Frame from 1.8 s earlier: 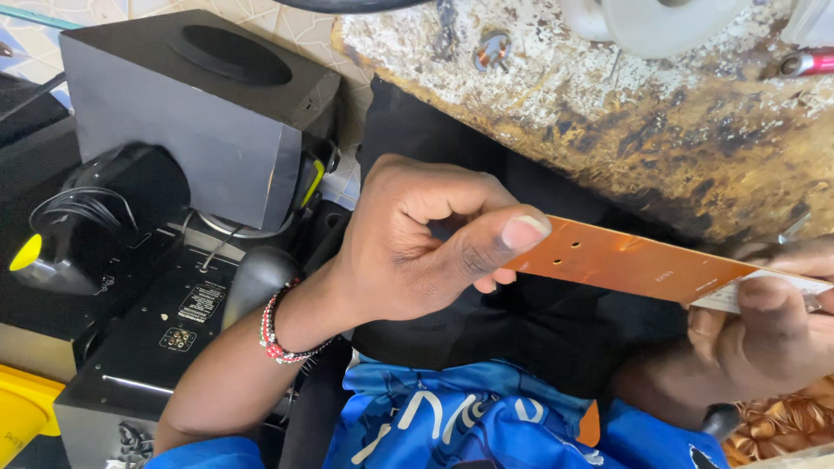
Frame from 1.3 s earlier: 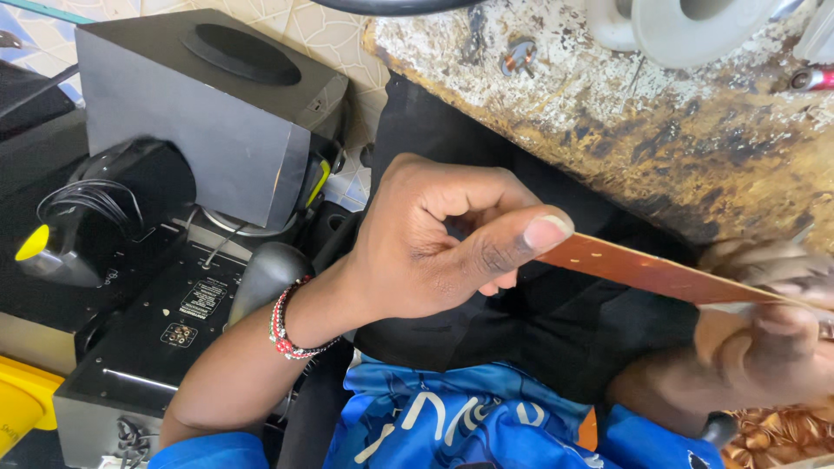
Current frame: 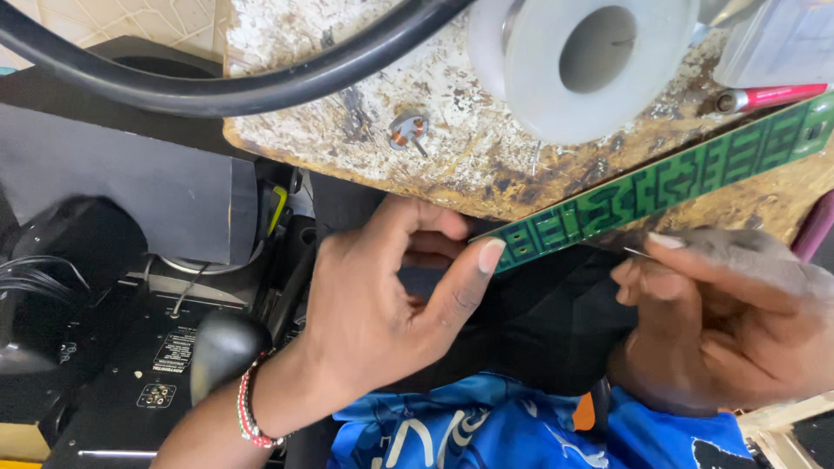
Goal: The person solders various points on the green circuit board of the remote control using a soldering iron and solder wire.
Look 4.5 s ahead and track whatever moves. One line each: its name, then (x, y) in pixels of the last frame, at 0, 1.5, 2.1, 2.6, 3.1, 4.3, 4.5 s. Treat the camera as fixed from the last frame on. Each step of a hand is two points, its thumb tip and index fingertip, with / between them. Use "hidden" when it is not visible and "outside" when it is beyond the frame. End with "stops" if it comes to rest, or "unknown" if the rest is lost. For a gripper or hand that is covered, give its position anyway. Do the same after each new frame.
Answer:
long green and orange circuit board: (662, 182) (623, 190) (619, 193) (619, 197) (624, 197) stops
thin metal pin tool: (639, 253) hidden (626, 246) (618, 247) (604, 241) (589, 235) (589, 236)
left hand: (491, 256)/(459, 239) (503, 250)/(502, 237) (522, 241)/(499, 260) (525, 244)/(501, 267) (529, 249)/(467, 275) (537, 247)/(472, 263) (538, 249)/(473, 265)
right hand: (659, 250)/(650, 240) (697, 254)/(688, 262) (663, 254)/(659, 241) (660, 249)/(642, 244) (638, 252)/(628, 241) (608, 259)/(602, 242) (608, 262)/(604, 243)

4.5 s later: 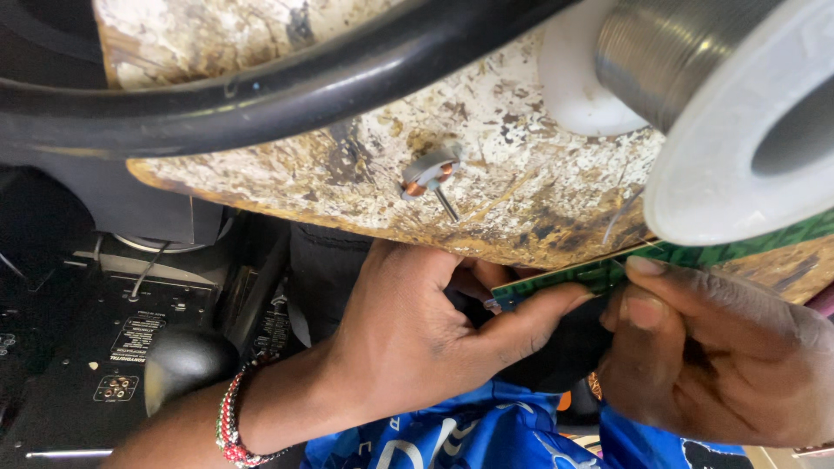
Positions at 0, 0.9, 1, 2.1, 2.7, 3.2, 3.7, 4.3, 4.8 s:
long green and orange circuit board: (701, 253) (704, 251) (704, 252) (731, 238) (724, 237) stops
thin metal pin tool: (620, 266) (620, 265) (620, 263) (609, 253) stops
left hand: (572, 297)/(490, 310) (570, 296)/(483, 303) (570, 296)/(478, 305) (571, 292)/(479, 315) (572, 292)/(476, 320) (573, 291)/(468, 325) (575, 294)/(495, 318) (576, 291)/(490, 317) (573, 293)/(504, 304)
right hand: (642, 301)/(636, 275) (641, 307)/(639, 273) (639, 299)/(634, 274) (629, 280)/(628, 253) (630, 272)/(629, 248) (630, 274)/(631, 251) (635, 267)/(637, 246) (627, 268)/(634, 253) (624, 277)/(634, 253)

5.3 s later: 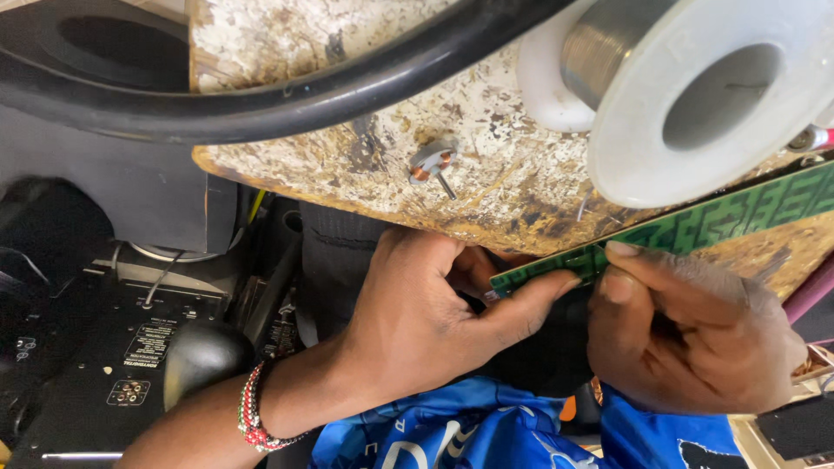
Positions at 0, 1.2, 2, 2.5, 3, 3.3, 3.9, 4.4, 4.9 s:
thin metal pin tool: (602, 250) (680, 287) (612, 261) (606, 261) (606, 258) (606, 258) (606, 259) (643, 270) (688, 284)
right hand: (616, 271)/(623, 250) (694, 302)/(709, 283) (619, 293)/(625, 262) (620, 290)/(630, 257) (623, 285)/(628, 252) (625, 287)/(633, 254) (624, 284)/(634, 251) (674, 333)/(690, 261) (687, 356)/(713, 264)

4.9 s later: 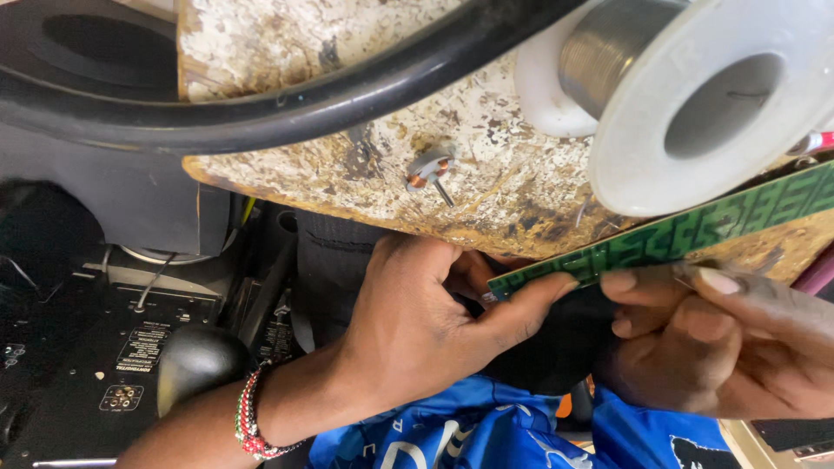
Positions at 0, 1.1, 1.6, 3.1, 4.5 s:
thin metal pin tool: (683, 281) (606, 254) (606, 253) (606, 249) hidden
left hand: (559, 283)/(475, 313) (559, 285)/(475, 311) (560, 286)/(472, 307) (560, 282)/(481, 305) (560, 306)/(525, 299)
right hand: (682, 354)/(708, 262) (623, 286)/(626, 244) (625, 277)/(629, 245) (624, 283)/(629, 245) (734, 349)/(674, 326)

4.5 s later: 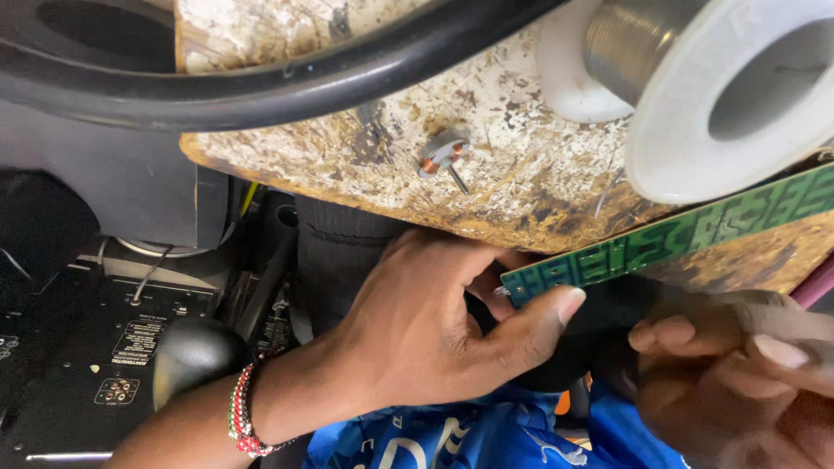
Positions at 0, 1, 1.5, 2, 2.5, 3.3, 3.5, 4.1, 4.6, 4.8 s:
long green and orange circuit board: (697, 228) (685, 222) stops
thin metal pin tool: hidden (591, 273) (634, 273) (598, 255) (604, 256) (589, 250) stops
left hand: (565, 301)/(528, 294) (545, 273)/(530, 290) (546, 278)/(528, 282) (543, 276)/(538, 274) stops
right hand: (734, 346)/(675, 323) (615, 302)/(606, 282) (666, 294)/(658, 277) (630, 268)/(618, 253) (630, 272)/(623, 252) (621, 268)/(614, 244) (618, 269)/(619, 243) (618, 270)/(613, 242) (610, 272)/(609, 241) (614, 275)/(618, 241)

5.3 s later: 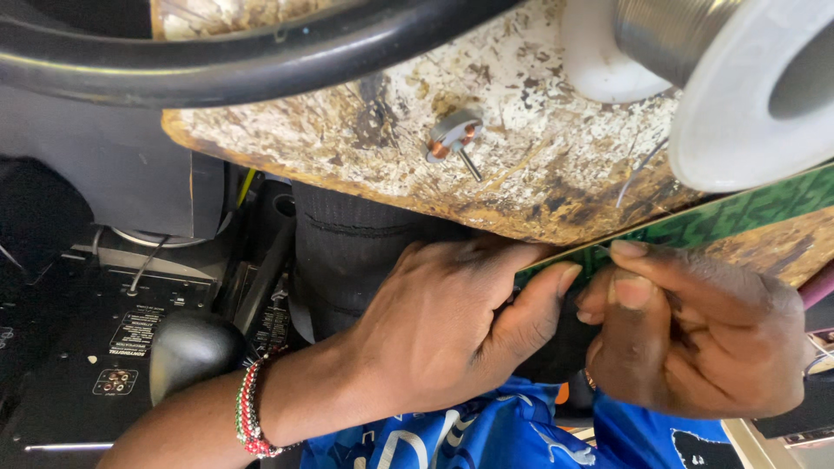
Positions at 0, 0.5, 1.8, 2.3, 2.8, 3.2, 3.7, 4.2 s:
right hand: (629, 277)/(625, 244) (640, 270)/(636, 242) (625, 279)/(623, 241) (651, 281)/(625, 276) (649, 333)/(619, 304) (645, 266)/(632, 248) (630, 272)/(627, 241) (631, 271)/(624, 243)

